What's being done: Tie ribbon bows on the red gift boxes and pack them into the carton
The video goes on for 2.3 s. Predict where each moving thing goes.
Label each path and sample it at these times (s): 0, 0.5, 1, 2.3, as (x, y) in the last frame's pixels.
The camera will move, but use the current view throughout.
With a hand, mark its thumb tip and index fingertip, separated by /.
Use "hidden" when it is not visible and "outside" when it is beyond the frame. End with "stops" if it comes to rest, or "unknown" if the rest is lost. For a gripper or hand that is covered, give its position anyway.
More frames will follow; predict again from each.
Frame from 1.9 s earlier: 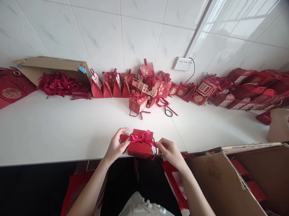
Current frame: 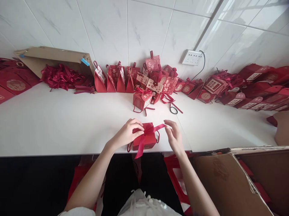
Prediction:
left hand: (144, 132)/(144, 132) (143, 129)/(146, 132) (143, 129)/(146, 133) (133, 129)/(129, 137)
right hand: (166, 127)/(164, 125) (156, 145)/(156, 158) (168, 128)/(165, 140) (153, 129)/(156, 136)

